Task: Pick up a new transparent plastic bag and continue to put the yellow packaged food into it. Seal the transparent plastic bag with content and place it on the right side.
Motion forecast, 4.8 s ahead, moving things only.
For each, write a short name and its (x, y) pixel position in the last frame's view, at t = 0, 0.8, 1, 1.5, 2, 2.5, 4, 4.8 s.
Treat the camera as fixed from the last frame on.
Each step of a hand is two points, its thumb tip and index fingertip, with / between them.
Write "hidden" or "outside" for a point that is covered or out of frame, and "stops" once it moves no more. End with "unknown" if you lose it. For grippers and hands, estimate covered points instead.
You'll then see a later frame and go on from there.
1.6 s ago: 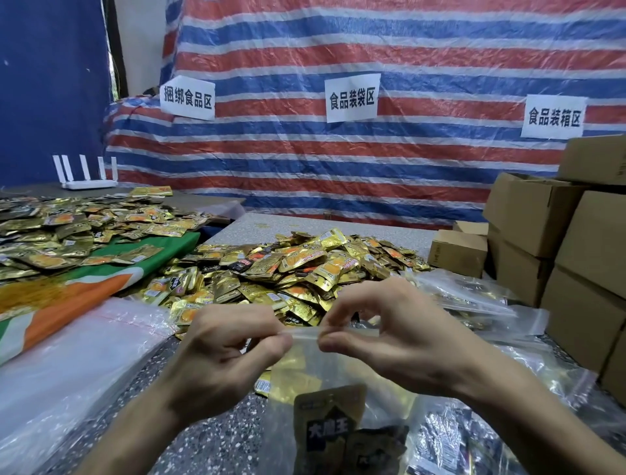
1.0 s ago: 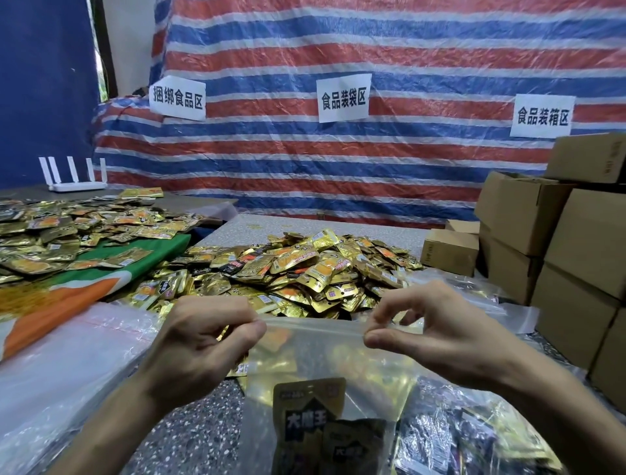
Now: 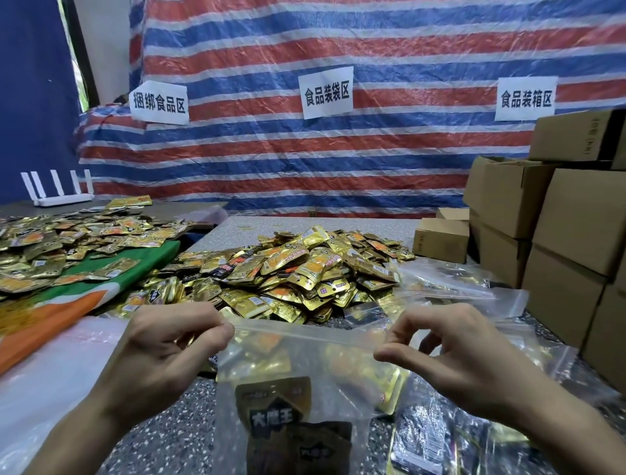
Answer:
clear zip bag with yellow snacks: (296, 406) (314, 409) (360, 337) (431, 309) (416, 324) stops
clear zip bag: hidden hidden hidden hidden hidden hidden (220, 462) (289, 443)
left hand: (231, 321)/(224, 351) (318, 334)/(324, 339) (324, 343)/(328, 301) (340, 354)/(346, 328) (242, 366)/(244, 343) (57, 405)/(52, 422) (295, 448)/(296, 456) (315, 451)/(297, 453)
right hand: (380, 357)/(386, 361) (315, 421)/(313, 387) (364, 337)/(364, 333) (435, 332)/(463, 307) (342, 382)/(348, 349) (303, 416)/(305, 381) outside (329, 441)/(345, 454)

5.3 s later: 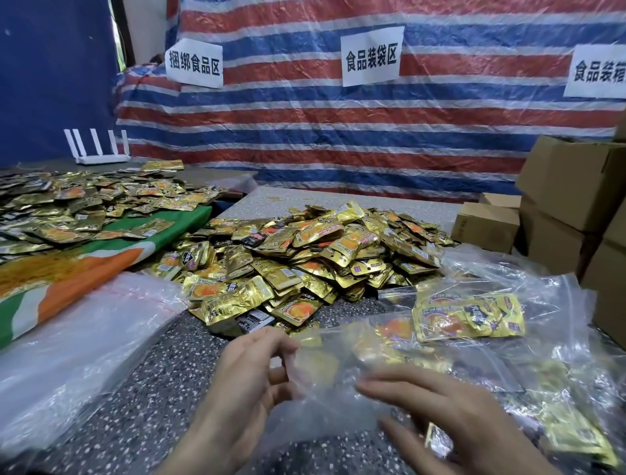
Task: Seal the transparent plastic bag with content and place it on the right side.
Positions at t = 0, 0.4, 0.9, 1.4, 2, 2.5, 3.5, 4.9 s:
clear zip bag: (328, 387) (352, 384) (356, 386) (343, 391) (334, 390) hidden hidden (353, 356)
bundle of yellow snack packets: (236, 300) (236, 300) (241, 292) (264, 270) (335, 334) hidden hidden hidden
left hand: (298, 347)/(295, 353) (284, 292)/(278, 296) (241, 313)/(224, 290) (261, 294)/(268, 250) (357, 342)/(343, 305) unknown
right hand: (371, 427)/(354, 406) (394, 368)/(409, 381) (388, 376)/(391, 384) (364, 389)/(368, 389) (352, 392)/(359, 396) unknown

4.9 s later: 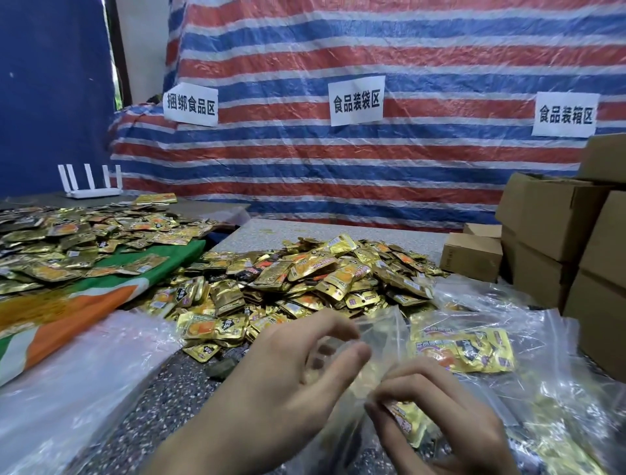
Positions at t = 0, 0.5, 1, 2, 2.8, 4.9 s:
clear zip bag: (357, 397) (349, 387) (344, 392) (357, 402) (354, 408) (351, 412)
bundle of yellow snack packets: hidden (327, 424) (342, 434) (356, 438) (356, 444) (348, 451)
bundle of yellow snack packets: hidden (332, 414) (346, 420) (369, 418) (363, 432) (361, 432)
left hand: (378, 357)/(369, 337) (334, 387)/(334, 380) (305, 335)/(317, 328) (294, 355)/(279, 337) (314, 347)/(304, 342) unknown
right hand: (370, 390)/(374, 401) (384, 396)/(414, 401) (437, 359)/(424, 367) (441, 356)/(437, 333) (316, 340)/(321, 342) (451, 378)/(438, 379)

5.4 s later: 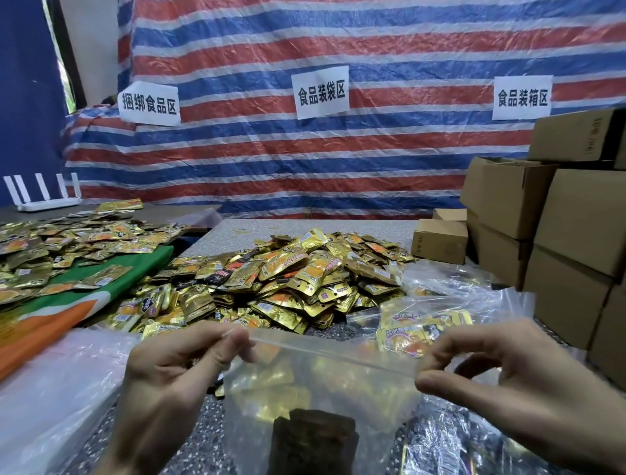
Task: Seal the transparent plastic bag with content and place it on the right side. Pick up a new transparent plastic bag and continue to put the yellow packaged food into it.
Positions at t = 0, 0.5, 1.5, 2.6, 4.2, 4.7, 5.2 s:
clear zip bag: (318, 411) (352, 397) (498, 303) (449, 292) stops
clear zip bag: hidden hidden hidden hidden (290, 431) (304, 423) (278, 331)
bundle of yellow snack packets: (311, 448) (336, 429) hidden (435, 312) (435, 312) (435, 312) hidden
bundle of yellow snack packets: (323, 429) (345, 415) hidden (436, 303) (436, 303) (436, 303) hidden
right hand: (424, 398)/(418, 399) (358, 409)/(356, 379) (397, 283)/(438, 249) (323, 378)/(323, 371) outside outside/(285, 440) (329, 309)/(325, 324)

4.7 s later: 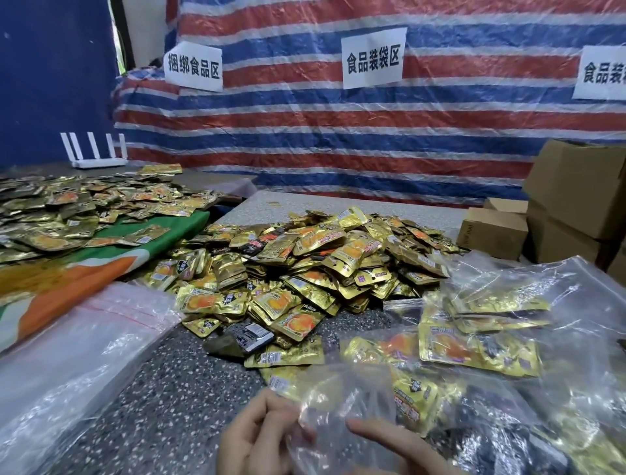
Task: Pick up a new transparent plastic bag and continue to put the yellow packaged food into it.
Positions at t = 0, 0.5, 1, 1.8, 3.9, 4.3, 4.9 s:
clear zip bag: (342, 416) (321, 313) (380, 293) (372, 296) (390, 272) (388, 272) (370, 282)
bundle of yellow snack packets: (349, 255) (349, 255) (358, 252) (352, 193) (384, 302) (380, 300) (372, 306)
left hand: (305, 408)/(297, 439) (284, 259)/(294, 286) (362, 276)/(351, 241) (342, 170)/(338, 193) (353, 253)/(359, 249) (325, 177)/(336, 178) (340, 155)/(338, 158)
right hand: outside/(322, 433) (380, 295)/(375, 311) (423, 287)/(407, 303) (390, 286)/(393, 290) (419, 265)/(426, 267) (415, 264)/(422, 266) (392, 263)/(397, 262)

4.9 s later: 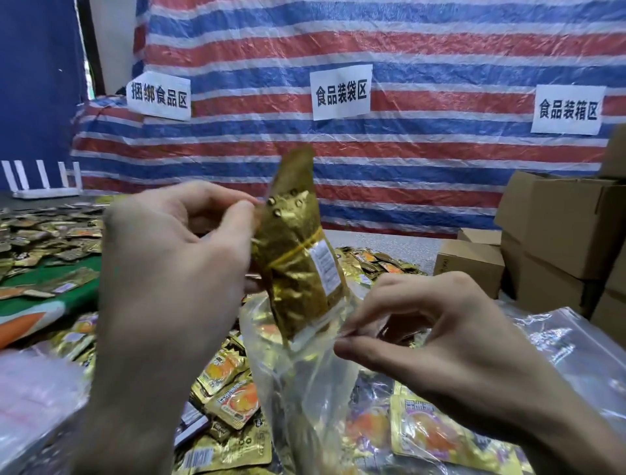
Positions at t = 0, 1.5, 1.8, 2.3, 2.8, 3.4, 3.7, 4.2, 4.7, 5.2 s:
clear zip bag: (303, 387) (319, 400) (315, 399) (322, 402) (312, 425) (319, 430) (333, 431) (315, 411) stops
bundle of yellow snack packets: (298, 441) (334, 451) (330, 449) (336, 454) (349, 466) outside outside (336, 467) (322, 459) (324, 455)
bundle of yellow snack packets: (298, 255) (285, 429) (277, 422) (279, 424) (291, 445) (298, 450) (309, 451) (281, 431) (268, 420) (269, 419)
left hand: (262, 196)/(263, 199) (283, 318)/(293, 318) (254, 329)/(265, 323) (263, 319)/(257, 323) (297, 342)/(290, 351) (322, 349)/(310, 363) (324, 334)/(325, 346) (281, 309)/(276, 326) (257, 302)/(258, 314) (252, 300)/(252, 316)
right hand: (337, 351)/(343, 353) (387, 354)/(393, 346) (402, 353)/(391, 353) (415, 349)/(410, 324) (280, 357)/(287, 321) (308, 332)/(314, 345) (334, 349)/(320, 347) (364, 355)/(356, 358) (402, 363)/(384, 363) (424, 372)/(407, 372)

